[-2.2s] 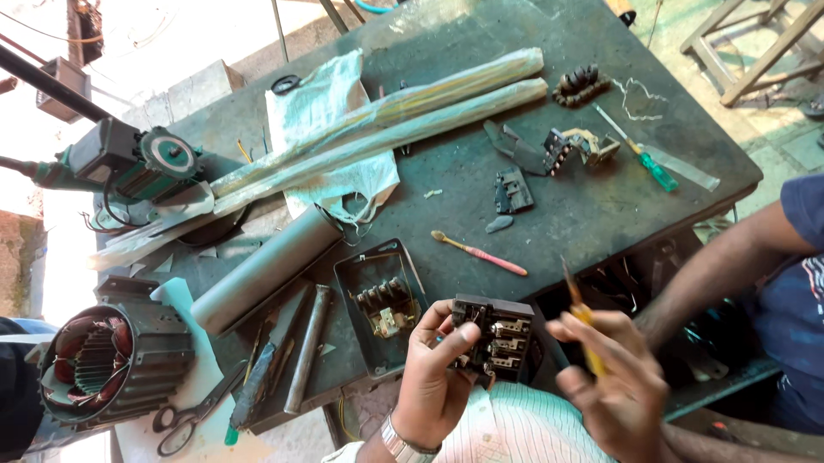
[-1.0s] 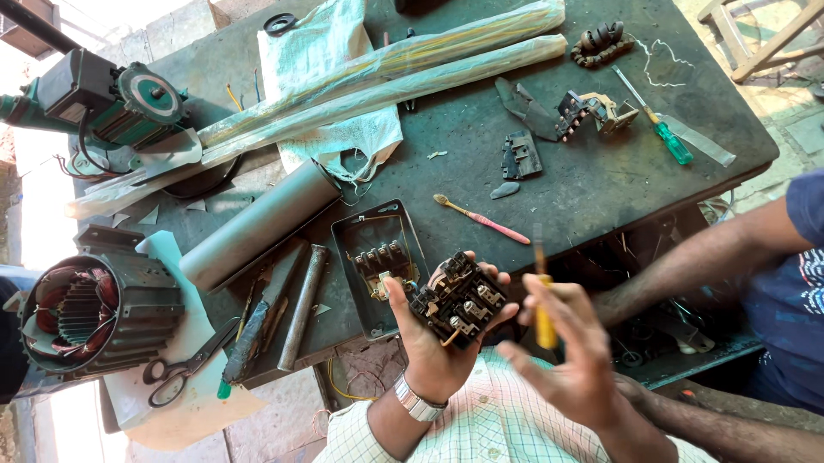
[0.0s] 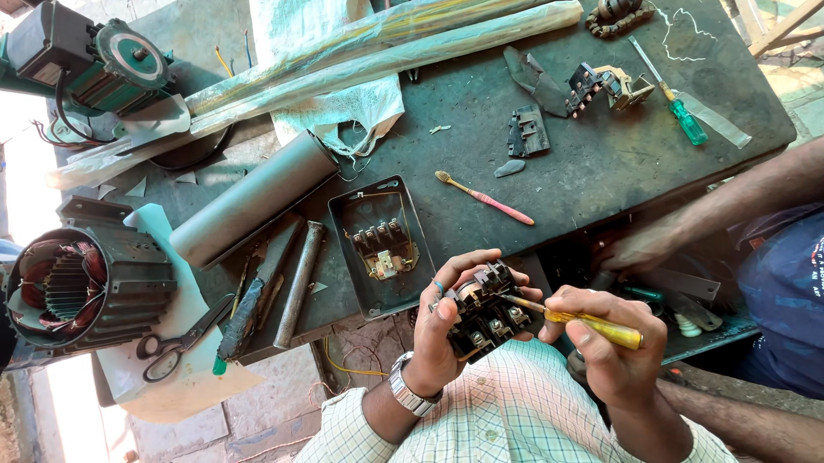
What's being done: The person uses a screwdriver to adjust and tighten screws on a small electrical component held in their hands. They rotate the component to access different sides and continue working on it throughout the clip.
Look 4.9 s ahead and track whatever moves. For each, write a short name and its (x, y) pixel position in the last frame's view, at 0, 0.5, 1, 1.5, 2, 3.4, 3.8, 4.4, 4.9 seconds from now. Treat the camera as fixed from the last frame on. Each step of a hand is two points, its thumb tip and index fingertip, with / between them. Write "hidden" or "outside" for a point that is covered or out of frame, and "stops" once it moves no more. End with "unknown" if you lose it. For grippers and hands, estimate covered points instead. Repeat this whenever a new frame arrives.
black electrical contactor block: (485, 311) (483, 309) (471, 302) (437, 292) (445, 293) (459, 289) (449, 285) (451, 284) (454, 290)
yellow-handled screwdriver: (575, 322) (582, 316) (577, 267) (525, 277) (558, 270) (536, 311) (569, 276) (488, 339) (501, 332)
left hand: (445, 304)/(497, 248) (442, 293)/(496, 248) (423, 276)/(479, 242) (377, 264)/(438, 235) (389, 263)/(447, 236) (428, 260)/(472, 240) (396, 239)/(466, 234) (395, 240)/(465, 235) (417, 252)/(466, 238)
right hand: (575, 322)/(556, 300) (605, 325)/(570, 305) (571, 275)/(567, 256) (523, 281)/(519, 264) (552, 268)/(555, 255) (526, 321)/(520, 304) (575, 273)/(560, 268) (471, 340)/(474, 316) (482, 328)/(486, 317)

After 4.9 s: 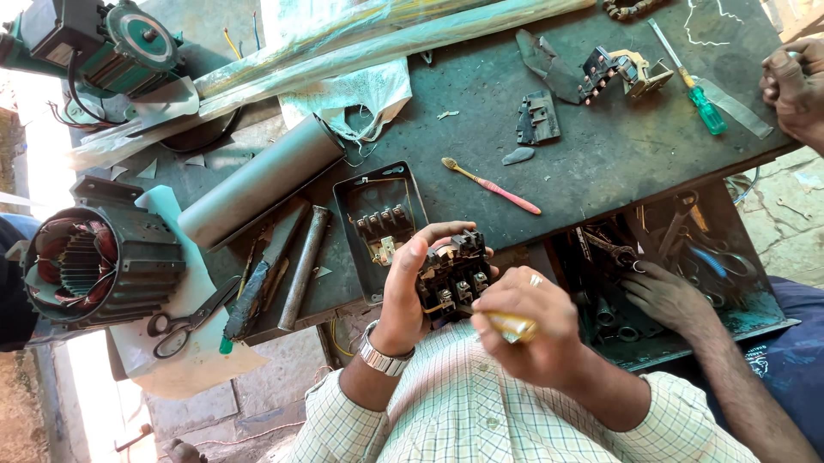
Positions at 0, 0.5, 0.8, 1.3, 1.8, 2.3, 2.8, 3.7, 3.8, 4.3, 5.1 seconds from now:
black electrical contactor block: (453, 277) (448, 276) (456, 278) (473, 275) (533, 289) (642, 341) (651, 446) outside outside outside (328, 343)
yellow-handled screwdriver: (500, 322) (550, 310) (504, 336) (533, 324) (592, 350) (634, 422) outside outside outside outside (161, 266)
dirty maroon rag: hidden hidden hidden hidden hidden hidden hidden hidden hidden outside (93, 301)
left hand: (416, 237)/(469, 224) (397, 223)/(473, 224) (408, 233)/(475, 227) (456, 248)/(490, 225) (520, 239)/(566, 250) (665, 327)/(667, 310) (677, 458)/(672, 402) (557, 449)/(587, 429) (543, 450)/(582, 439) outside/(565, 455) (316, 333)/(346, 303)
right hand: (480, 316)/(484, 305) (533, 313)/(529, 298) (482, 330)/(488, 315) (506, 315)/(511, 314) (570, 339)/(574, 331) (617, 393)/(641, 394) outside outside outside outside (168, 269)/(93, 267)

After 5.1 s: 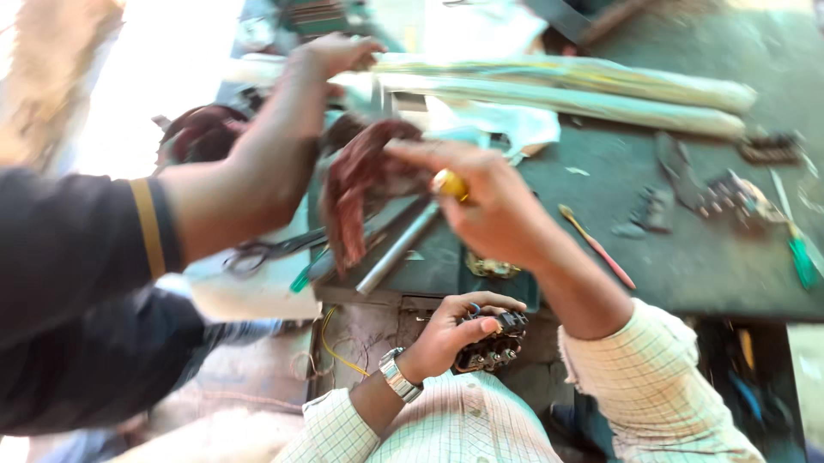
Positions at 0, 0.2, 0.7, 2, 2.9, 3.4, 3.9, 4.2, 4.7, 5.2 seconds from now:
black electrical contactor block: (489, 342) (486, 323) (474, 311) (491, 301) (476, 301) (487, 308) (550, 322) (559, 322) stops
yellow-handled screwdriver: (449, 185) (457, 120) (535, 131) (636, 290) (588, 329) (590, 343) (612, 300) (612, 299) (615, 285) (651, 292)
dirty maroon rag: (363, 180) (412, 114) (439, 110) stops
left hand: (495, 326)/(518, 312) (488, 306)/(512, 291) (469, 287)/(496, 274) (454, 260)/(507, 250) (444, 234)/(513, 260) (465, 232)/(536, 273) (524, 248)/(585, 288) (535, 249)/(590, 290) (540, 252)/(591, 295) (541, 254)/(596, 301)
right hand: (442, 191)/(398, 150) (455, 135)/(421, 77) (509, 139)/(504, 119) (636, 294)/(630, 278) (577, 329)/(588, 320) (578, 345)/(600, 336) (600, 307)/(632, 283) (603, 303)/(633, 287) (611, 288)/(622, 272) (660, 289)/(655, 275)

